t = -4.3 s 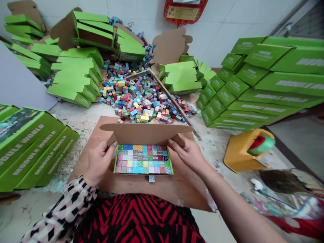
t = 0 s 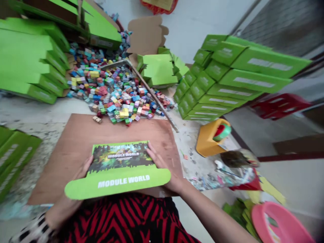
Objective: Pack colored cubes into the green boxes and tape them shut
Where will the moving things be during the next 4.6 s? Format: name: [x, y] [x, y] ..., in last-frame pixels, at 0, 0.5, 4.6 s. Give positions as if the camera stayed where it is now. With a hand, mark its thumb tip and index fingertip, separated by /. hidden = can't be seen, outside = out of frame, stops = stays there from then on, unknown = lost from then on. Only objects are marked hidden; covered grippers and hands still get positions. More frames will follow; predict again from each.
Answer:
green Module World box of cubes: [122, 164] [121, 144] [126, 149]
right hand: [148, 171]/[146, 149] [144, 148]/[153, 135] [118, 180]/[104, 175]

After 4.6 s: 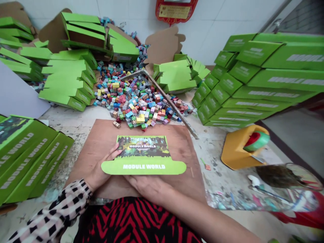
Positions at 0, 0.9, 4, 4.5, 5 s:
green Module World box of cubes: [143, 153] [145, 159] [143, 139] stops
right hand: [136, 181]/[123, 175] [168, 155]/[171, 155] [173, 126]/[170, 127] [180, 132]/[167, 133] [178, 131]/[178, 124]

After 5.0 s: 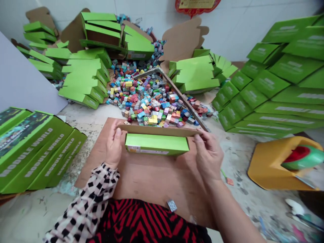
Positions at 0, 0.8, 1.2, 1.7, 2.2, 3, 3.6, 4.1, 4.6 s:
small gray-blue patterned cube: [172, 206] [172, 206] [172, 206] [172, 206] [172, 206] [172, 206] [172, 206] [172, 206] [190, 169]
left hand: [118, 131]/[118, 122] [125, 143]/[125, 133] [125, 140]/[123, 131] [125, 144]/[129, 132] [127, 147]/[132, 136] [137, 148]/[145, 136] [152, 151]/[146, 135] [151, 148]/[149, 134] [151, 148]/[150, 133]
right hand: [196, 138]/[196, 130] [193, 146]/[189, 138] [191, 148]/[189, 136] [186, 153]/[185, 136] [188, 153]/[185, 141] [173, 150]/[167, 134] [156, 152]/[159, 132] [162, 165]/[156, 153] [185, 167]/[184, 169]

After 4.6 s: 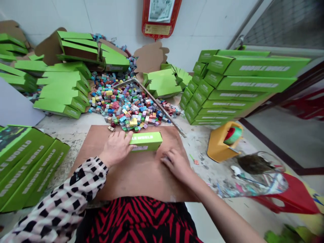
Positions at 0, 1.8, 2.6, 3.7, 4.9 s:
strip of clear tape: hidden [235, 149] [213, 167] [136, 147] [135, 146]
left hand: [134, 145]/[131, 133] [132, 146]/[137, 135] [129, 147]/[136, 138] stops
right hand: [163, 156]/[163, 159] [236, 152]/[239, 157] [213, 163]/[211, 166] [134, 148]/[132, 152] [135, 154]/[133, 149]

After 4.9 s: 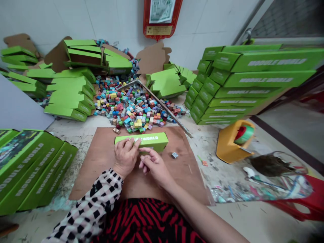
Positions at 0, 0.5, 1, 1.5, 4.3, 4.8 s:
green Module World box of cubes: [142, 142] [139, 145] [139, 146] [141, 168] [10, 170] [6, 170]
left hand: [138, 147]/[140, 139] [136, 148]/[138, 137] [134, 150]/[136, 138] [124, 189]/[133, 182] outside unknown
right hand: [140, 156]/[139, 151] [144, 155]/[139, 148] [144, 148]/[135, 138] [155, 178]/[151, 161] [35, 126]/[36, 142] unknown

